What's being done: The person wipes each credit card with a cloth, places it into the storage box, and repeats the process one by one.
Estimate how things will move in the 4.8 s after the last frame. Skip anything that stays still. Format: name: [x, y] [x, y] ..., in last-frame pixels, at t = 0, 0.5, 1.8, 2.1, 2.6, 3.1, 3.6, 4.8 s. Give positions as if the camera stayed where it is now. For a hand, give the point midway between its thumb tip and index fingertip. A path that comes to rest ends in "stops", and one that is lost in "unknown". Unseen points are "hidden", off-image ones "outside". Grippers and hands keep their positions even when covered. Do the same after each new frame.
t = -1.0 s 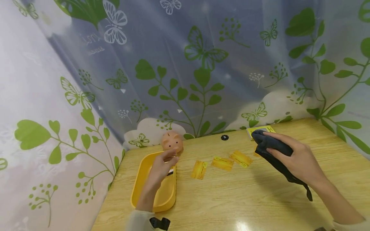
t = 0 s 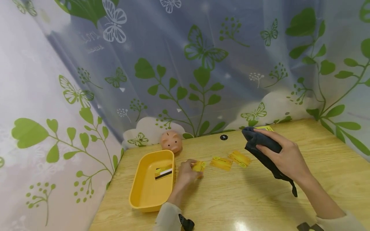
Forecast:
dark cloth: [263, 147] [264, 146] [264, 146] [264, 146] [261, 148] [241, 156] [228, 157] [229, 156]
yellow credit card: [199, 167] [201, 167] [201, 166] [200, 165] [203, 157] [211, 152] [212, 153] [213, 150]
left hand: [200, 165] [197, 167] [196, 168] [195, 165] [198, 154] [206, 148] [215, 149] [215, 146]
right hand: [252, 137] [253, 137] [254, 136] [254, 136] [250, 139] [233, 145] [220, 147] [222, 147]

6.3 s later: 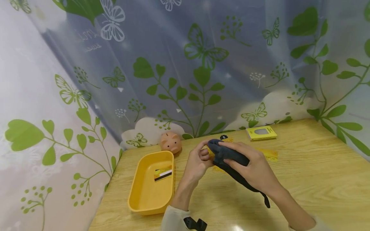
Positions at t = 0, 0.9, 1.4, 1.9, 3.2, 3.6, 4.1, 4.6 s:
dark cloth: [229, 159] [231, 159] [242, 152] [249, 148] [234, 157] [243, 151] [254, 145] [253, 145]
yellow credit card: [212, 152] [213, 152] [218, 150] stops
left hand: [214, 149] [216, 148] [216, 149] [214, 147] [215, 147] [213, 146] [209, 143] [210, 147]
right hand: [221, 151] [224, 149] [234, 142] [239, 139] [227, 147] [235, 141] [244, 136] [243, 136]

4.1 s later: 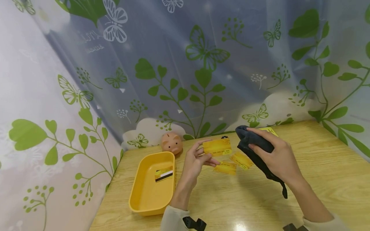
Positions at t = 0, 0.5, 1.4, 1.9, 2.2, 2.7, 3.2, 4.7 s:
dark cloth: [255, 146] [254, 146] [253, 147] [250, 148] [243, 152] [232, 160] [226, 165] [245, 151]
left hand: [210, 144] [211, 148] [210, 147] [211, 145] [213, 145] [216, 146] stops
right hand: [245, 136] [244, 137] [243, 137] [240, 139] [234, 143] [224, 151] [219, 156] [237, 141]

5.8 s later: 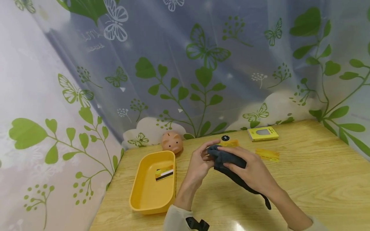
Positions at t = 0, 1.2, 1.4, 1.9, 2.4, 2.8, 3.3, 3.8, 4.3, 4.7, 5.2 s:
dark cloth: [227, 163] [254, 146] [246, 150] [227, 162] [227, 163] [234, 159] [249, 149] [258, 145] [265, 143] [277, 146] [286, 149]
yellow credit card: hidden [221, 148] [220, 148] [219, 149] [217, 150] [216, 151] [220, 148] [210, 144] [192, 140] [173, 147] [158, 158]
left hand: [217, 149] [214, 148] [215, 148] [216, 150] [217, 150] [217, 149] [214, 148] [205, 144] [188, 140] [171, 147] [156, 157]
right hand: [221, 154] [244, 137] [237, 141] [221, 154] [221, 154] [227, 150] [241, 140] [249, 135] [255, 133] [265, 135] [274, 138]

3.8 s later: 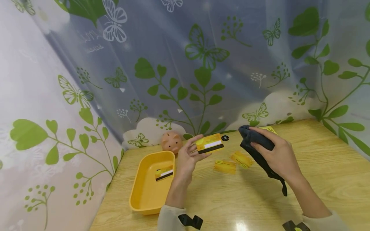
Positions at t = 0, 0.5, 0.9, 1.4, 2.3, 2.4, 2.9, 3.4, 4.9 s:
dark cloth: [257, 145] [264, 143] [276, 146] [284, 149] [283, 151] [283, 151] [281, 153] [280, 152] [265, 144]
yellow credit card: [209, 144] [192, 140] [173, 147] [158, 159] [163, 171] stops
left hand: [204, 144] [188, 140] [171, 147] [156, 158] [158, 168] [158, 168] [158, 169] [159, 165] [212, 155]
right hand: [247, 135] [254, 132] [264, 135] [273, 138] [271, 140] [271, 140] [270, 141] [269, 141] [255, 134]

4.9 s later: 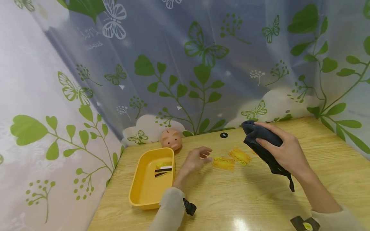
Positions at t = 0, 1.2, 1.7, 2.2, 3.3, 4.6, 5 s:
dark cloth: [262, 141] [262, 140] [262, 140] [260, 141] [230, 160] [255, 144] [244, 148]
yellow credit card: [224, 164] [222, 165] [219, 163] [218, 157] hidden [223, 145] [222, 146]
left hand: [211, 153] [215, 162] [213, 160] [212, 152] [222, 149] [215, 145] [217, 146]
right hand: [253, 131] [253, 129] [253, 129] [251, 130] [224, 150] [246, 134] [236, 139]

